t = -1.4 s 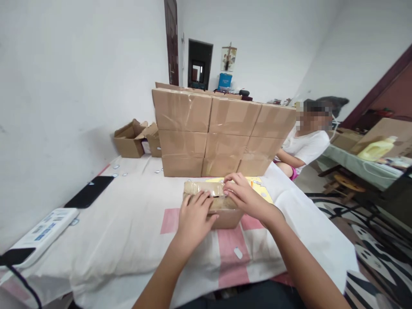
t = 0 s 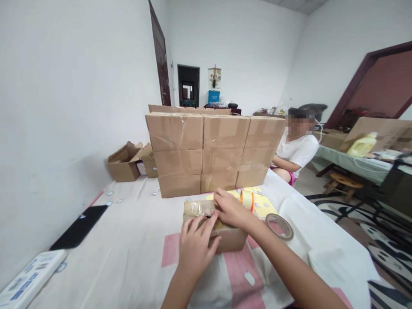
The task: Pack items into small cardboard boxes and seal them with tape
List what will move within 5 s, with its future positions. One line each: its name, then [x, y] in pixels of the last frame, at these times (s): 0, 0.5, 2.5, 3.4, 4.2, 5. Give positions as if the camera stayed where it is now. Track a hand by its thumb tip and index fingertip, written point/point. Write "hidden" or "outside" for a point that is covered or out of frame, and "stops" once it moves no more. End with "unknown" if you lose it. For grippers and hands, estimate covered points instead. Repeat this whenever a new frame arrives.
small taped cardboard box: [214, 226] [213, 224] [281, 182] stops
small cardboard box with torn flaps: [126, 162] [126, 162] [126, 162] [126, 162] [126, 162] [131, 156]
left hand: [216, 233]/[218, 215] [215, 236]/[219, 221] [139, 199]/[131, 199] [123, 169]/[119, 168] [126, 169]/[117, 167] [126, 170]/[121, 167]
right hand: [214, 211]/[217, 207] [235, 213]/[234, 202] [264, 184]/[268, 185] [133, 167]/[145, 162] [136, 171]/[144, 165] [146, 168]/[146, 168]

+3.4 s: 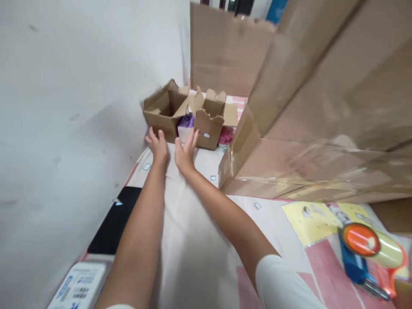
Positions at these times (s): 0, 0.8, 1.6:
right hand: [177, 138]/[192, 129] [178, 141]/[189, 133] [191, 137]/[190, 137]

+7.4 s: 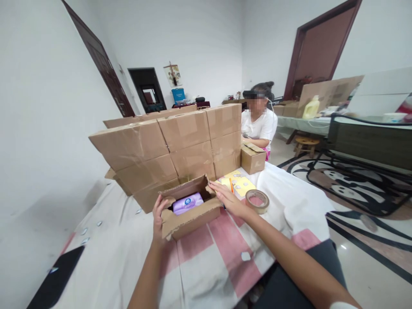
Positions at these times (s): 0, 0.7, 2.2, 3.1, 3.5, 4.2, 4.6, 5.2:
orange and blue tape dispenser: [228, 185] [228, 185] [228, 185] [228, 185] [233, 189] [248, 200] [247, 204] [249, 241]
small cardboard box with torn flaps: [192, 209] [189, 207] [191, 209] [188, 211] [187, 214] stops
left hand: [159, 215]/[168, 202] [161, 214]/[163, 198] [161, 210]/[166, 203] [183, 221]/[182, 206] [181, 225]/[182, 208] [183, 221]/[172, 210] [184, 221]/[171, 208] [230, 230]/[219, 197]
right hand: [216, 193]/[208, 186] [214, 190]/[209, 182] [209, 190]/[207, 177] [238, 177]/[237, 177] unknown

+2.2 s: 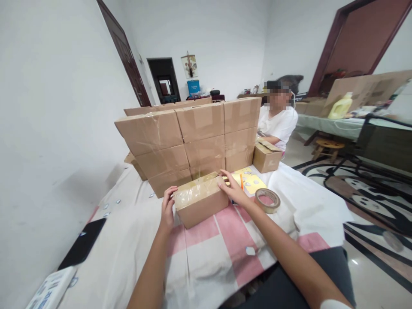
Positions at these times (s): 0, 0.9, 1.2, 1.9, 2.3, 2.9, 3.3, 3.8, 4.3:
orange and blue tape dispenser: [239, 182] [239, 182] [248, 186] [282, 199] [282, 203] [290, 244] [287, 252] [304, 229] [306, 217]
left hand: [174, 196]/[178, 190] [193, 209]/[193, 195] [191, 212]/[193, 197] [194, 209]/[183, 197] [195, 209]/[183, 196] [241, 223]/[231, 191] [242, 222]/[229, 193] [260, 226]/[258, 228] [264, 226]/[262, 230]
right hand: [220, 183]/[219, 171] [251, 174]/[250, 173] unknown

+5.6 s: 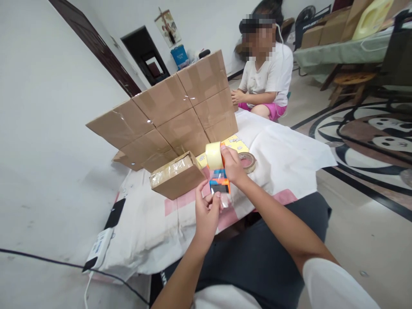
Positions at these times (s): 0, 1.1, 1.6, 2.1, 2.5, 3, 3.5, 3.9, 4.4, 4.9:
left hand: [219, 191]/[209, 182] [218, 196]/[207, 185] [210, 190]/[212, 189] [195, 192]/[198, 193] [186, 193]/[190, 194] [169, 200]/[174, 197] [164, 193]/[162, 185] [174, 178]/[159, 166] [176, 181]/[170, 171] [174, 181]/[172, 173]

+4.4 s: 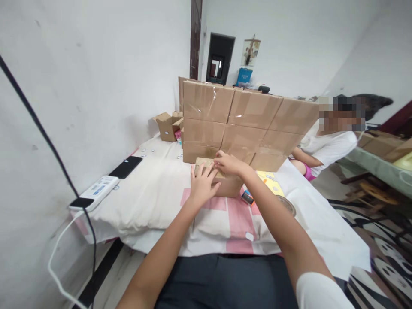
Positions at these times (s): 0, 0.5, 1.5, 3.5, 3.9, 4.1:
small cardboard box with torn flaps: [220, 178] [219, 177] [216, 173] [207, 174] [198, 173] [199, 172]
left hand: [219, 183]/[219, 170] [219, 181]/[220, 173] [221, 178]/[223, 167] [205, 177]/[206, 168] [220, 194]/[217, 176] [219, 197]/[219, 180]
right hand: [216, 165]/[216, 168] [216, 165]/[222, 161] [268, 174]/[267, 174] [234, 178]/[234, 174] [225, 188]/[227, 179] [223, 190]/[227, 184]

